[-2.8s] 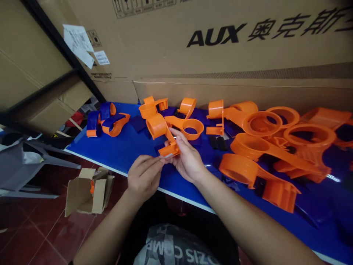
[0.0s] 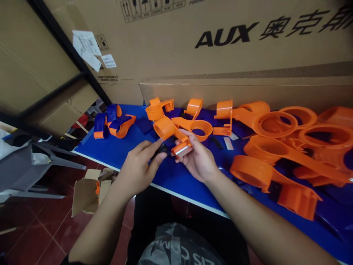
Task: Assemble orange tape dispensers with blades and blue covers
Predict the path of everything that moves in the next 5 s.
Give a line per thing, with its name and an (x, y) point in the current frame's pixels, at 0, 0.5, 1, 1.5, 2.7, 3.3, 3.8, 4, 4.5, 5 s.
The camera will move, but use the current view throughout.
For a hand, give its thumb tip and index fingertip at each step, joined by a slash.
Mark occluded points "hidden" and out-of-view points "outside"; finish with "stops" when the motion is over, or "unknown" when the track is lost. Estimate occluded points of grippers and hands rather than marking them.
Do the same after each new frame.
orange tape dispenser frame: (172, 134) (169, 132) (170, 132) (170, 130) (175, 131) (173, 132) (189, 124) (194, 120) stops
black plastic roller: (162, 150) (175, 154) (177, 154) (175, 153) (178, 156) (177, 152) (186, 145) (189, 142) (193, 143) (196, 143)
left hand: (165, 155)/(166, 140) (180, 155)/(179, 148) (183, 153)/(176, 152) (179, 154)/(175, 149) (180, 156)/(179, 152) (179, 154)/(173, 139) (238, 142)/(236, 142) unknown
right hand: (189, 133)/(180, 129) (183, 139)/(178, 132) (185, 141)/(177, 132) (185, 140)/(177, 131) (188, 142)/(177, 131) (181, 142)/(179, 130) unknown

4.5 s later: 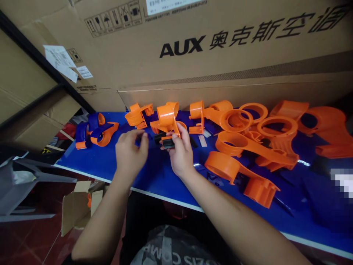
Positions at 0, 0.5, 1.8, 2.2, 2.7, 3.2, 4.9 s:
orange tape dispenser frame: (169, 122) (168, 123) (147, 139) (148, 137) (147, 140) (148, 140) (145, 136)
black plastic roller: (168, 144) (169, 143) (164, 152) (166, 151) (166, 151) (167, 151) (165, 149)
small blue plastic flap: hidden hidden (150, 163) (154, 162) (158, 152) (160, 152) (156, 149)
left hand: (145, 134)/(146, 132) (149, 137)/(147, 137) (147, 166)/(148, 164) (154, 166)/(152, 163) (159, 153)/(157, 151) (160, 151)/(158, 149) (160, 152)/(159, 144)
right hand: (174, 134)/(174, 121) (173, 133)/(176, 123) (162, 138)/(157, 133) (164, 137)/(159, 132) (163, 140)/(158, 133) (165, 139)/(159, 134) (153, 148)/(157, 136)

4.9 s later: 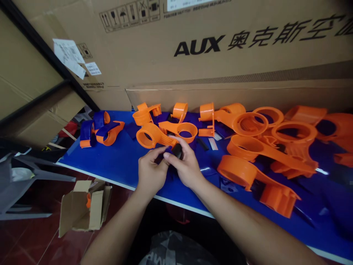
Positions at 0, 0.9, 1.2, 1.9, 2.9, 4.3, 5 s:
orange tape dispenser frame: (156, 137) (180, 117) (185, 118) (171, 123) (178, 121) (169, 127) (163, 129)
orange tape dispenser frame: (180, 112) (172, 113) (169, 113) (133, 138) (135, 154) stops
curved blue cover: (164, 165) (164, 165) (164, 165) (164, 165) (166, 156) (144, 135) (150, 133)
right hand: (165, 150)/(167, 137) (201, 127)/(194, 126) (217, 124)/(198, 128) (191, 127)/(175, 130) (194, 126)/(182, 128) (186, 139)/(173, 135) (177, 148)/(168, 142)

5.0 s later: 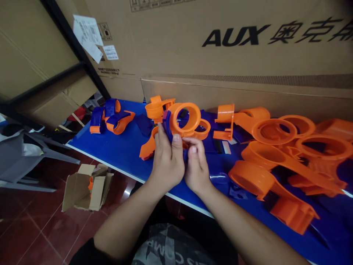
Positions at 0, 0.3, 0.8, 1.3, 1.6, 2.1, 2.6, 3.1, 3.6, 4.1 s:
orange tape dispenser frame: (184, 124) (186, 124) (187, 126) (188, 125) (172, 134) (119, 126) (124, 123) stops
curved blue cover: (167, 127) (172, 124) (174, 124) (175, 128) (156, 140) (111, 127) (117, 124) stops
orange tape dispenser frame: (199, 130) (199, 130) (199, 130) (199, 130) (199, 130) (199, 130) (199, 130) (199, 130) (199, 130) (207, 124)
left hand: (177, 134)/(161, 120) (178, 132)/(162, 122) (176, 125)/(174, 123) (177, 142)/(171, 131) (159, 152)/(150, 135) (115, 138)/(104, 125) (138, 134)/(136, 127) (150, 134)/(153, 133) (148, 131)/(151, 126) (201, 130)/(196, 129)
right hand: (193, 146)/(183, 139) (187, 147)/(181, 144) (180, 148)/(178, 148) (189, 148)/(180, 146) (178, 167)/(170, 144) (167, 163)/(167, 143) (168, 162)/(167, 159) (184, 148)/(186, 140) (181, 148)/(186, 139) (197, 146)/(207, 137)

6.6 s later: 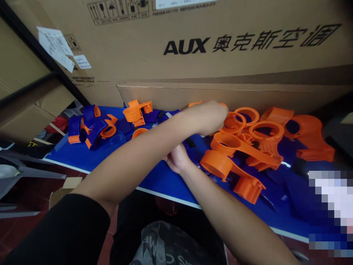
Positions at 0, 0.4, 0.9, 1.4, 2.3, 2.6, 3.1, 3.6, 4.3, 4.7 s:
orange tape dispenser frame: hidden (171, 133) (161, 135) (157, 137) (155, 137) (154, 137) (160, 135) (165, 132) (166, 132) (162, 133)
metal cutter blade: hidden (144, 145) (137, 160) (150, 160) (154, 160) (155, 159) (156, 157) (158, 154) (158, 154) (157, 157)
black plastic roller: hidden hidden hidden hidden hidden hidden hidden hidden (118, 126) (146, 165)
left hand: (214, 118)/(210, 122) (141, 141)/(144, 136) (142, 160)/(142, 154) (146, 164)/(152, 159) (152, 166)/(158, 163) (153, 164)/(158, 164) (111, 140)/(113, 135) (131, 122)/(136, 124) (121, 133)/(116, 132) (147, 172)/(146, 162)

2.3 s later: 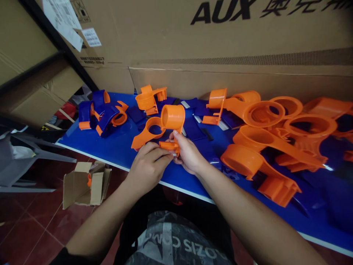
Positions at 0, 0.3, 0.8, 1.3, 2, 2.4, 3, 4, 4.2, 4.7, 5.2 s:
orange tape dispenser frame: (148, 133) (148, 133) (148, 133) (148, 133) (148, 133) (148, 133) (148, 133) (148, 133) (151, 132) (163, 132) (163, 131)
orange tape dispenser frame: (173, 127) (171, 127) (178, 125) (183, 122) (185, 121) (181, 123) (178, 124) (182, 121) (185, 119) stops
metal cutter blade: (170, 152) (171, 151) (172, 149) (174, 146) (175, 145) (174, 149) hidden hidden hidden hidden hidden
black plastic roller: hidden hidden hidden hidden (132, 113) (163, 157) (173, 149) (178, 148) (179, 144) (180, 143) (182, 142)
left hand: (169, 158)/(175, 155) (169, 156)/(174, 156) (125, 127)/(126, 122) (144, 110)/(149, 112) (134, 121)/(129, 120) (165, 165)/(164, 153) (168, 153)/(172, 142) (171, 143)/(156, 119) (147, 138)/(136, 118) (160, 148)/(155, 132) (146, 125)/(145, 119)
right hand: (172, 127)/(171, 138) (171, 128)/(170, 139) (178, 125)/(176, 135) (183, 122)/(180, 132) (185, 121)/(181, 132) (186, 121)/(179, 132) (184, 122)/(176, 135) (173, 134)/(180, 134) (178, 131)/(183, 131) (179, 130)/(183, 130) (181, 130)/(182, 130)

